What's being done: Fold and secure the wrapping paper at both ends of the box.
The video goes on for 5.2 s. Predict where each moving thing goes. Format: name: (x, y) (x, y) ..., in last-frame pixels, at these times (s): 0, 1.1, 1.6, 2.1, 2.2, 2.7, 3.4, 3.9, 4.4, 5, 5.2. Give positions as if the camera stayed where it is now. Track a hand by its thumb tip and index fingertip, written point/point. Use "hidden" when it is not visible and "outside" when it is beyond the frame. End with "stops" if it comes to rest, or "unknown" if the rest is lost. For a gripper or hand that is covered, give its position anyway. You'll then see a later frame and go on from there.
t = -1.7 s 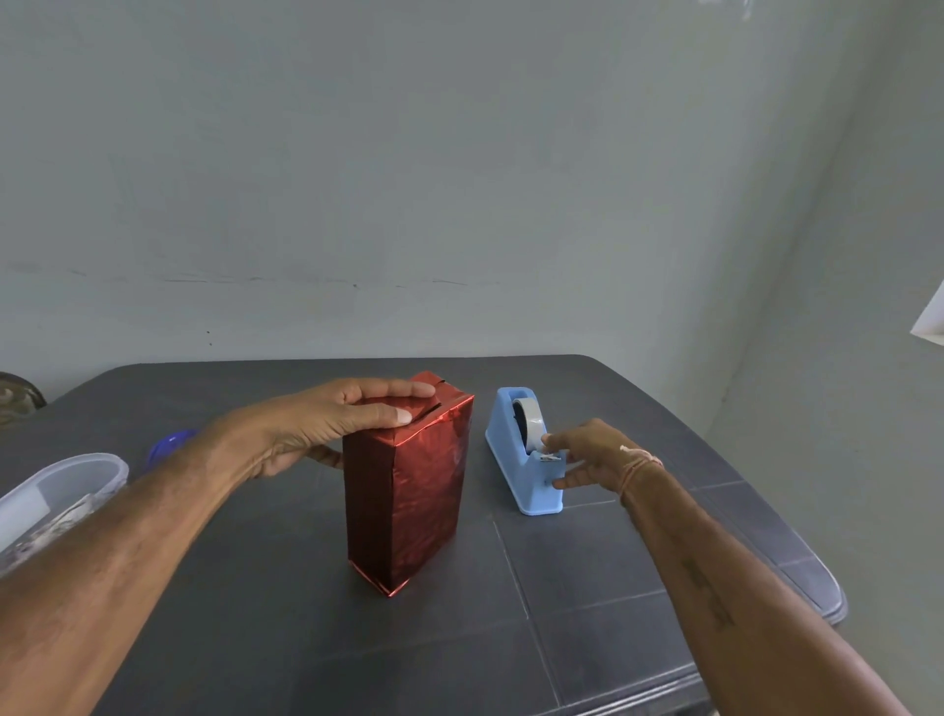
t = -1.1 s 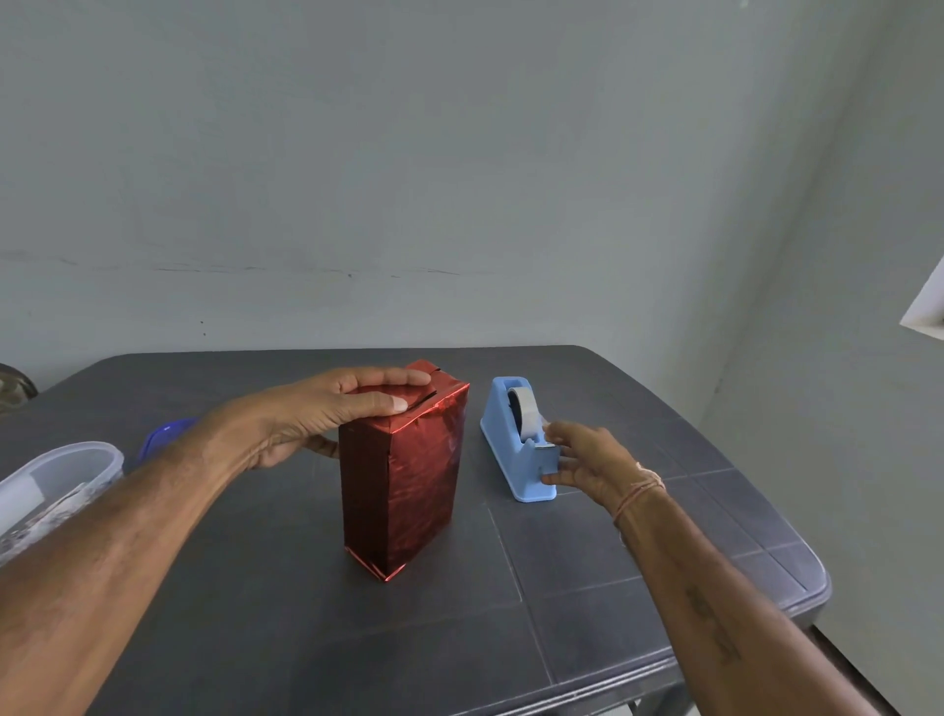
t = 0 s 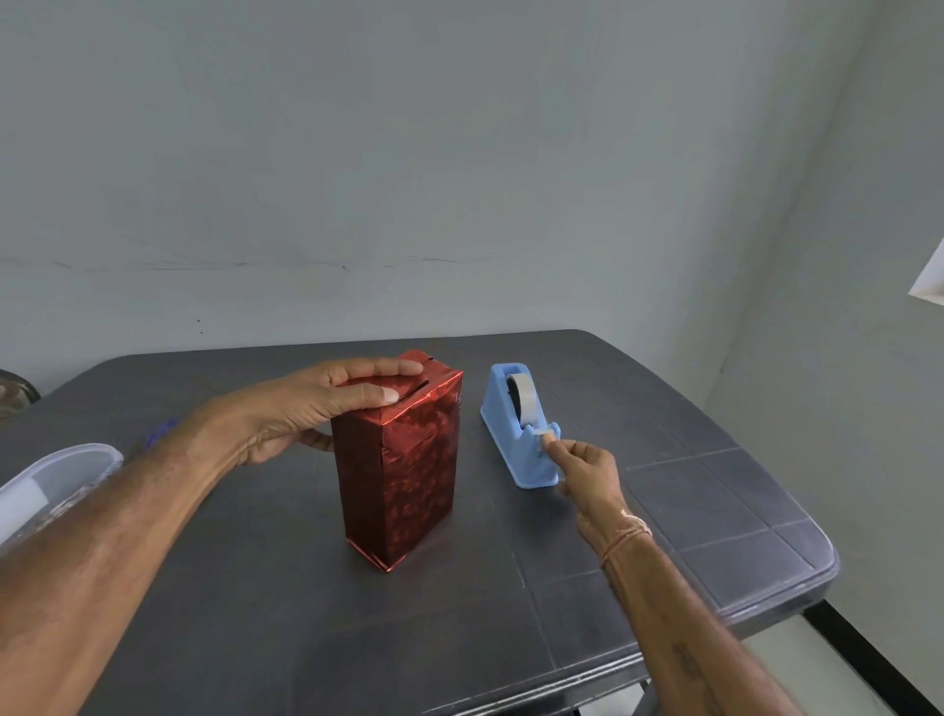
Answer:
left hand: (401, 390)/(422, 365) (400, 392)/(420, 366) (399, 394)/(421, 367) (402, 393)/(419, 352) (402, 393)/(417, 352) (401, 392)/(415, 350) (401, 391)/(415, 351) (401, 391)/(417, 348) (402, 387)/(414, 347) (375, 351)/(393, 354) (375, 383)/(382, 345)
right hand: (546, 435)/(544, 454) (544, 441)/(540, 455) (524, 400)/(520, 425) (420, 357)/(438, 375) (413, 356)/(433, 374) (404, 365)/(441, 372) (413, 373)/(468, 366) (414, 359)/(457, 369) (419, 368)/(458, 356) (398, 379)/(435, 349) (397, 378)/(430, 348)

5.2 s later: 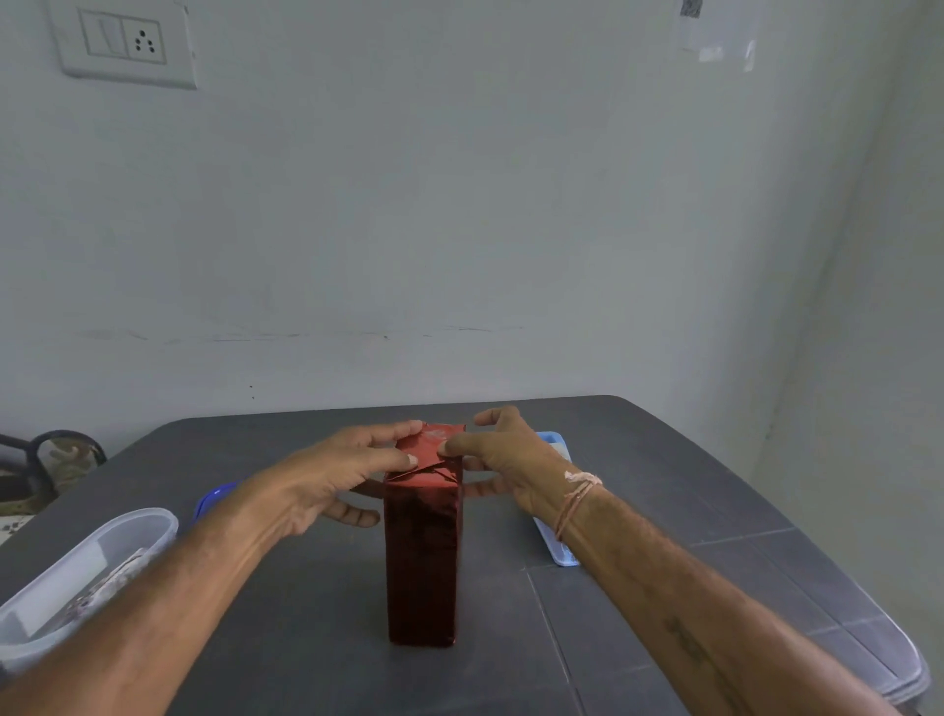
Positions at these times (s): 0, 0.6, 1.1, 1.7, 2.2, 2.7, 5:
right hand: (440, 452)/(471, 422) (523, 445)/(525, 452) (575, 493)/(588, 502) (573, 490)/(580, 498) (579, 508)/(587, 517) (582, 519)/(581, 534) unknown

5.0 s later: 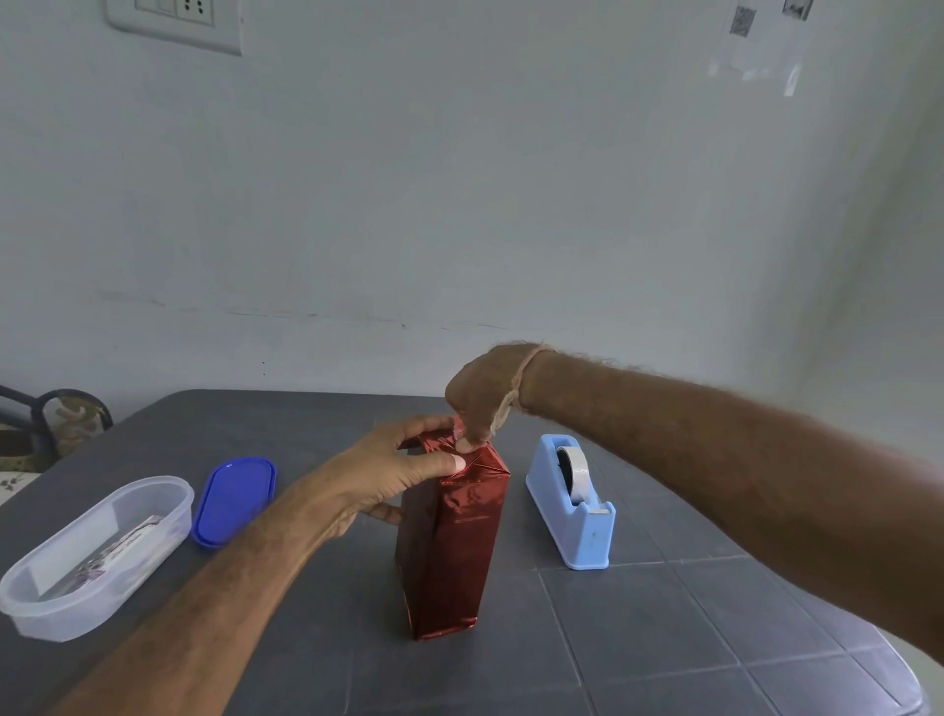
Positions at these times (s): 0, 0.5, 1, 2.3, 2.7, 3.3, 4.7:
left hand: (465, 453)/(458, 413) (462, 453)/(455, 411) (459, 452)/(454, 408) (447, 439)/(438, 424) stops

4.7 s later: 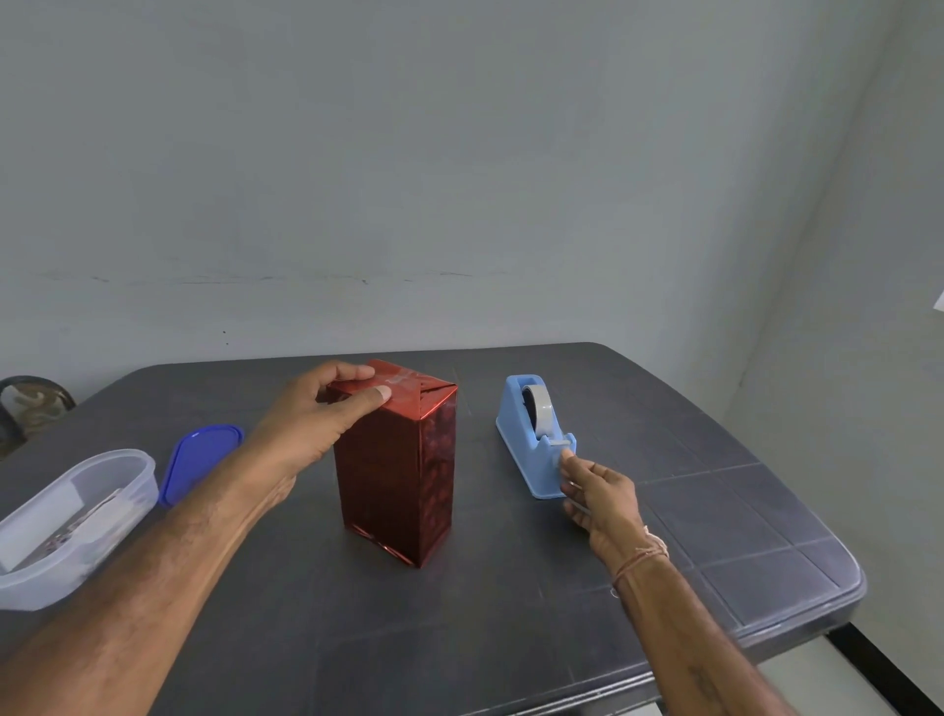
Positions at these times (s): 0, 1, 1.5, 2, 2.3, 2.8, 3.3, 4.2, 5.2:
box wrapped in red foil paper: (395, 464) (396, 464) (399, 470) (400, 471) (400, 470) (401, 472) (399, 472) (397, 470) (414, 446)
left hand: (385, 381)/(378, 367) (387, 382)/(379, 368) (386, 383)/(377, 369) (386, 385)/(375, 370) (384, 387)/(373, 373) (387, 387)/(376, 371) (386, 388)/(375, 370) (381, 387)/(372, 370) (388, 445)/(370, 417)
right hand: (562, 452)/(559, 465) (564, 476)/(559, 492) (423, 345)/(439, 376) (391, 372)/(422, 386) (391, 380)/(425, 389) (397, 398)/(438, 384) (405, 400)/(455, 387) (420, 392)/(433, 402) (438, 410)/(447, 382)

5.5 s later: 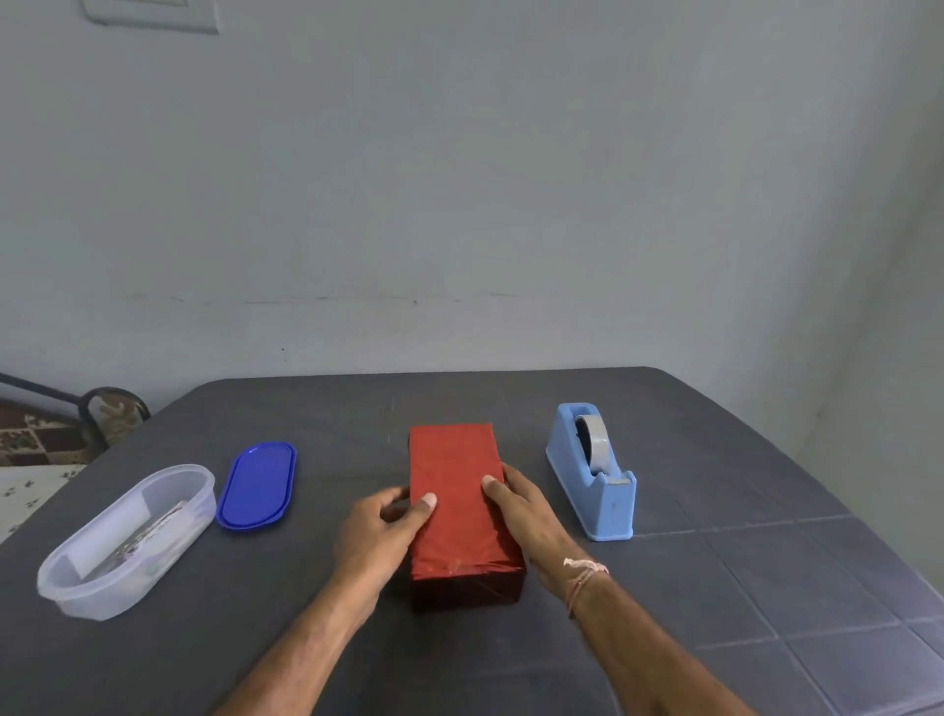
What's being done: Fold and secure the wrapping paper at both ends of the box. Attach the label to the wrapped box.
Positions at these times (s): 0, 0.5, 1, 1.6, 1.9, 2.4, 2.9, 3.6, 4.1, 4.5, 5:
box wrapped in red foil paper: (462, 512) (471, 531) (472, 530) (474, 529) (475, 530) (478, 519) stops
white and pink floral gift label: hidden hidden hidden hidden hidden hidden hidden hidden (171, 561) (161, 551) (162, 536)
left hand: (435, 495)/(430, 493) (441, 531)/(437, 498) (441, 533)/(436, 506) (439, 520)/(446, 517) (442, 525)/(447, 523) (147, 506)/(89, 487) (97, 566)/(98, 573) (99, 577)/(105, 588) (104, 571)/(107, 584) stops
right hand: (482, 477)/(479, 468) (487, 513)/(491, 481) (487, 513)/(494, 478) (487, 508)/(503, 487) (484, 509)/(510, 488) (242, 501)/(269, 474) (152, 566)/(166, 529) (150, 549)/(155, 508) (168, 522)/(161, 525) (162, 507)/(171, 511) (183, 494)/(178, 506)

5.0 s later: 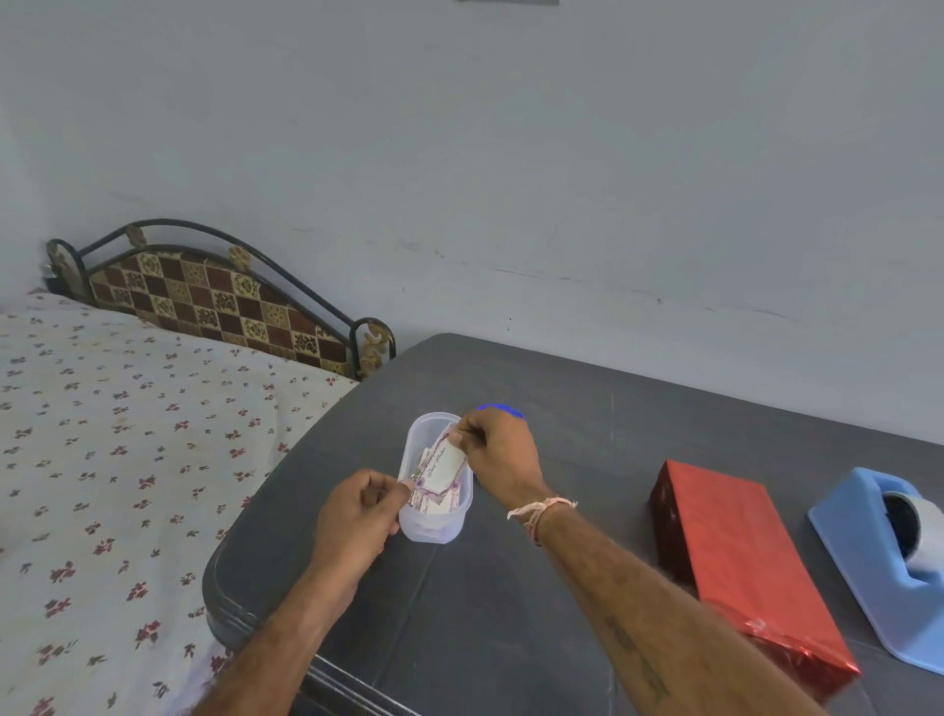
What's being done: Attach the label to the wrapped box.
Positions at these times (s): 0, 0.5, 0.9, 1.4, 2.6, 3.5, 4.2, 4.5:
white and pink floral gift label: (440, 464) (444, 455) (445, 448) (530, 481) (651, 590) (619, 593) (618, 586) (604, 583)
left hand: (407, 478)/(404, 490) (419, 464)/(417, 456) (421, 454)/(411, 465) (495, 490)/(498, 493) (590, 590)/(602, 595) (552, 596)/(574, 606) (560, 590)/(578, 593) (555, 585)/(571, 591)
right hand: (459, 433)/(455, 442) (466, 428)/(455, 431) (451, 437)/(453, 434) (518, 467)/(506, 462) (605, 579)/(598, 578) (585, 581)/(585, 583) (585, 575)/(570, 572) (576, 577)/(566, 557)

